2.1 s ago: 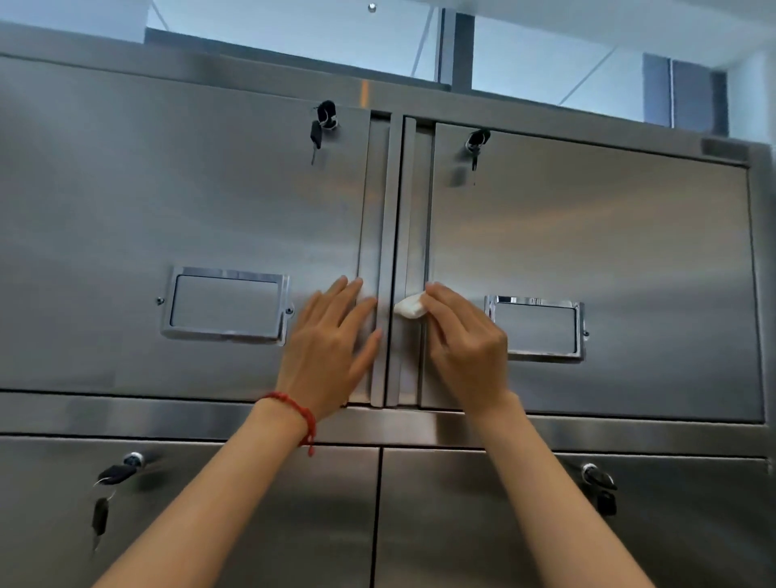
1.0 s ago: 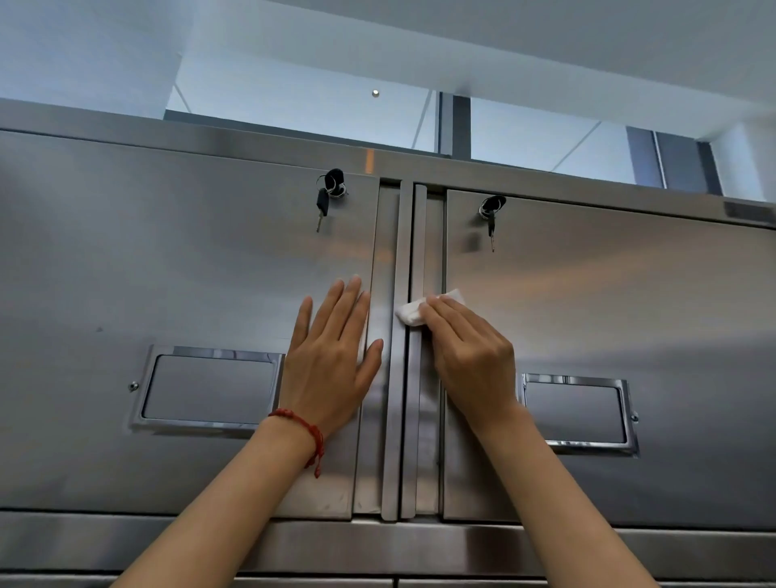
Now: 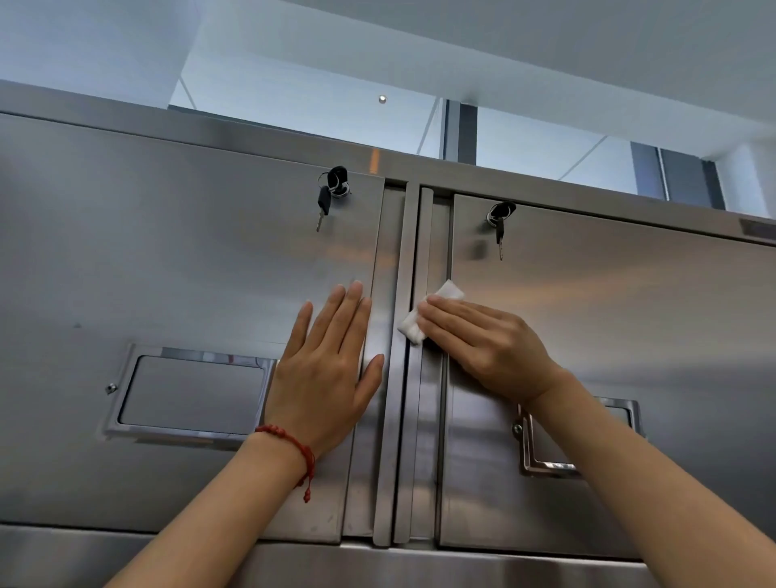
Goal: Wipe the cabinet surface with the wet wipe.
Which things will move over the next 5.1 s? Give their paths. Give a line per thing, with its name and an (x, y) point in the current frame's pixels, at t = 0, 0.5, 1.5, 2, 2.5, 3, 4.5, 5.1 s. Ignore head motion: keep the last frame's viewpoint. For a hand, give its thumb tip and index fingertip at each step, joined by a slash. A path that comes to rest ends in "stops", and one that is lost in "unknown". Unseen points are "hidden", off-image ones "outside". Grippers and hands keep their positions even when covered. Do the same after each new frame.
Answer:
folded white wet wipe: (429, 312) (428, 321) (428, 306) (429, 304) (429, 297) (429, 285) (429, 285) (430, 263)
right hand: (440, 324)/(425, 314) (437, 334)/(419, 322) (440, 311)/(423, 305) (445, 308)/(424, 303) (448, 296)/(423, 297) (451, 282)/(426, 286) (448, 284)/(425, 285) (456, 275)/(425, 267)

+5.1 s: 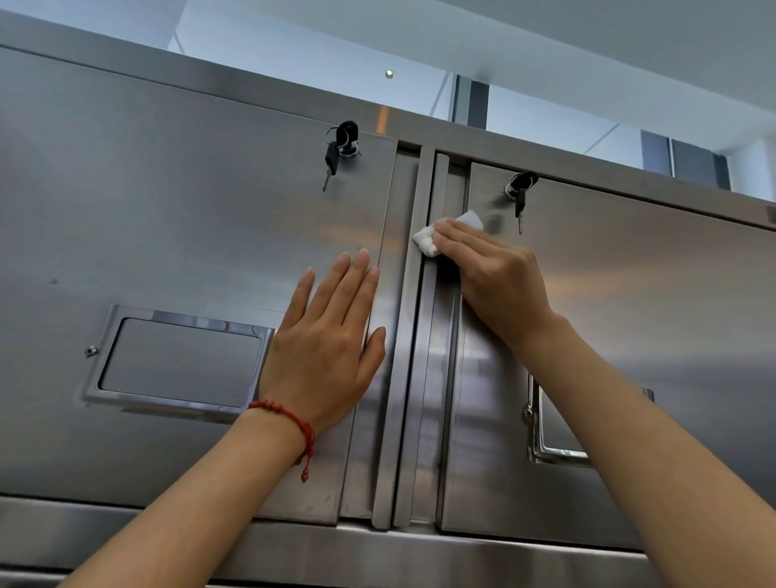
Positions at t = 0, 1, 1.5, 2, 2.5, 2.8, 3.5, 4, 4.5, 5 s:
folded white wet wipe: (444, 234) (444, 219) (445, 206) (446, 205) (447, 199) (447, 184) (447, 175) (449, 168) (450, 176) (449, 177)
right hand: (471, 248)/(438, 238) (474, 228)/(437, 223) (473, 225)/(438, 208) (473, 227)/(438, 209) (475, 223)/(440, 206) (475, 205)/(440, 191) (476, 196)/(443, 182) (478, 191)/(445, 173) (478, 199)/(444, 181) (465, 191)/(446, 184)

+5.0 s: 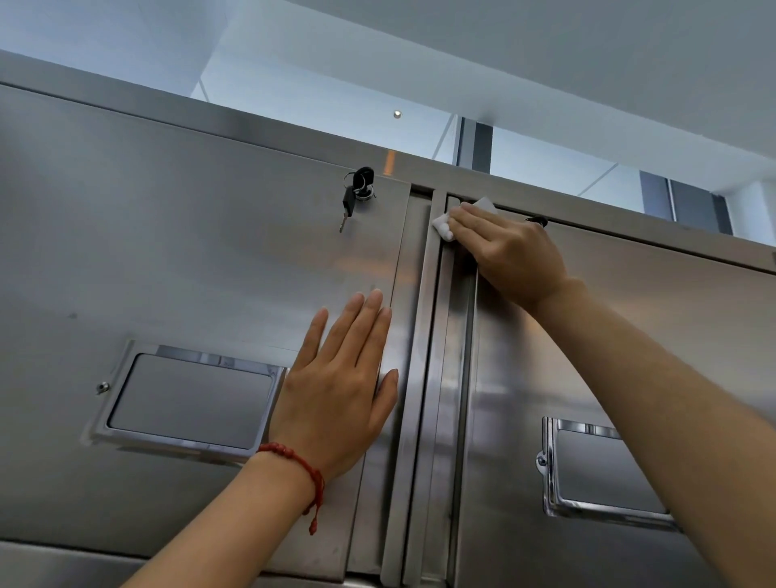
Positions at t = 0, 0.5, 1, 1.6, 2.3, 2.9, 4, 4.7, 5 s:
folded white wet wipe: (461, 219) (460, 234) (457, 262) (455, 279) (453, 307) (451, 331) (446, 365) (447, 368) (446, 380)
right hand: (476, 232)/(457, 226) (468, 243)/(451, 241) (464, 271)/(449, 268) (462, 287)/(446, 282) (458, 320)/(444, 311) (454, 347)/(440, 332) (451, 382)/(437, 366) (451, 386)/(438, 369) (450, 401)/(438, 382)

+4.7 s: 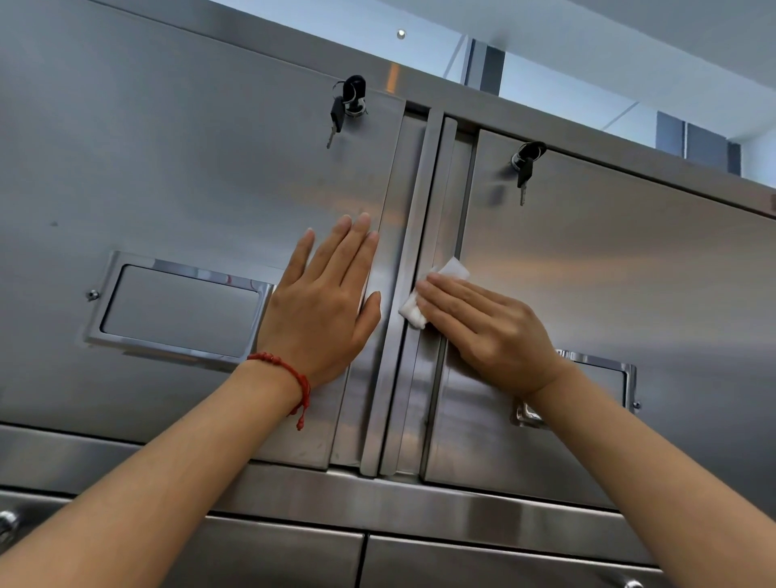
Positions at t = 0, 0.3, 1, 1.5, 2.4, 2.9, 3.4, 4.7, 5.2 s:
folded white wet wipe: (432, 293) (430, 305) (426, 325) (426, 324) (420, 361) (418, 369) (421, 364) (410, 426) (406, 438)
right hand: (435, 310)/(423, 294) (433, 324)/(422, 306) (429, 340)/(418, 325) (430, 337)/(418, 323) (424, 376)/(412, 359) (422, 384)/(410, 368) (424, 383)/(411, 365) (415, 437)/(397, 423) (411, 454)/(396, 436)

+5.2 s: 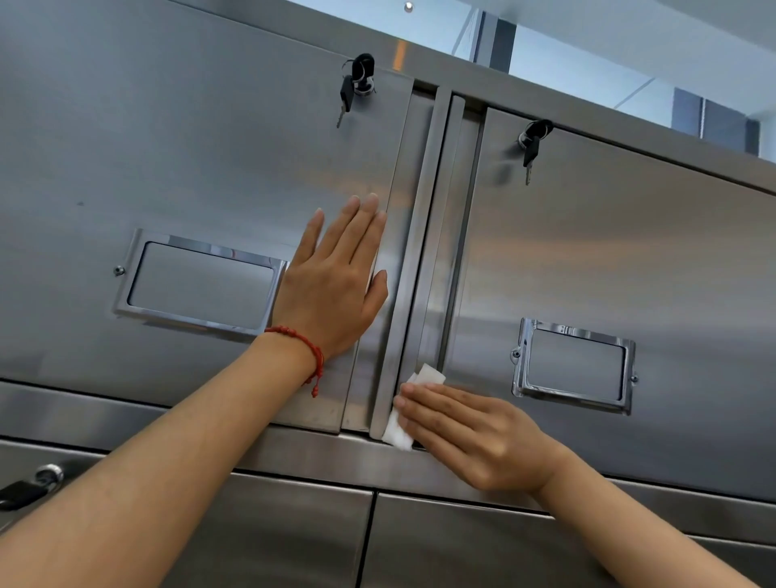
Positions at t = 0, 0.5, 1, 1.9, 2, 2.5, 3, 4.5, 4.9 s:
folded white wet wipe: (412, 406) (413, 406) (409, 425) (414, 413) (416, 404) (428, 345) (438, 281) (460, 129) (462, 118)
right hand: (417, 420)/(403, 404) (419, 418)/(403, 404) (416, 437)/(399, 425) (418, 426)/(402, 412) (418, 416)/(404, 403) (429, 361)/(417, 344) (441, 300)/(429, 282) (474, 132)/(455, 136) (478, 124)/(454, 126)

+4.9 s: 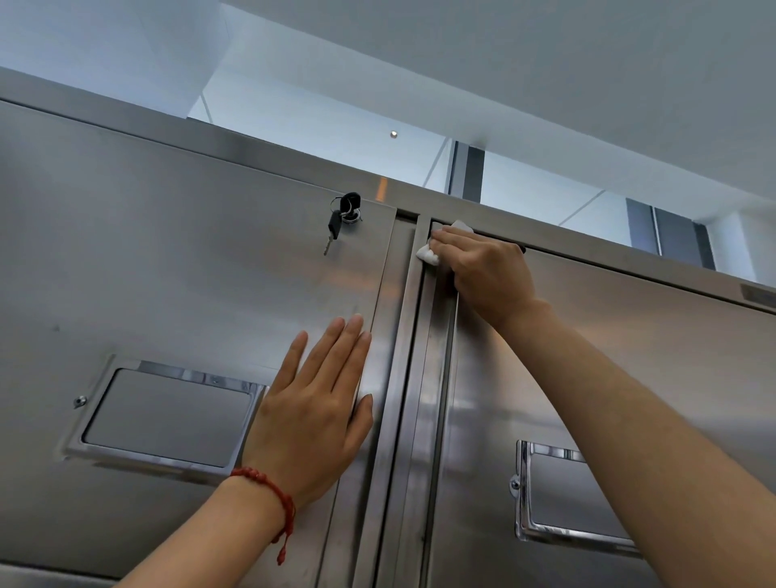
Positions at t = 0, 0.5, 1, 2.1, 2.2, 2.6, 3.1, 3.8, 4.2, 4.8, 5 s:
folded white wet wipe: (441, 242) (433, 253) (404, 270) (409, 279) (409, 279) (407, 276) (405, 275) (408, 261) (409, 255) (410, 234) (409, 240)
left hand: (370, 391)/(361, 335) (368, 395)/(361, 342) (334, 357)/(330, 313) (315, 345)/(315, 300) stops
right hand: (456, 249)/(435, 247) (459, 267)/(439, 255) (429, 287)/(417, 271) (420, 313)/(408, 285) (421, 307)/(407, 285) (422, 301)/(405, 282) (420, 290)/(404, 279) (430, 284)/(406, 263) (432, 283)/(405, 259) (433, 259)/(409, 240) (430, 262)/(407, 246)

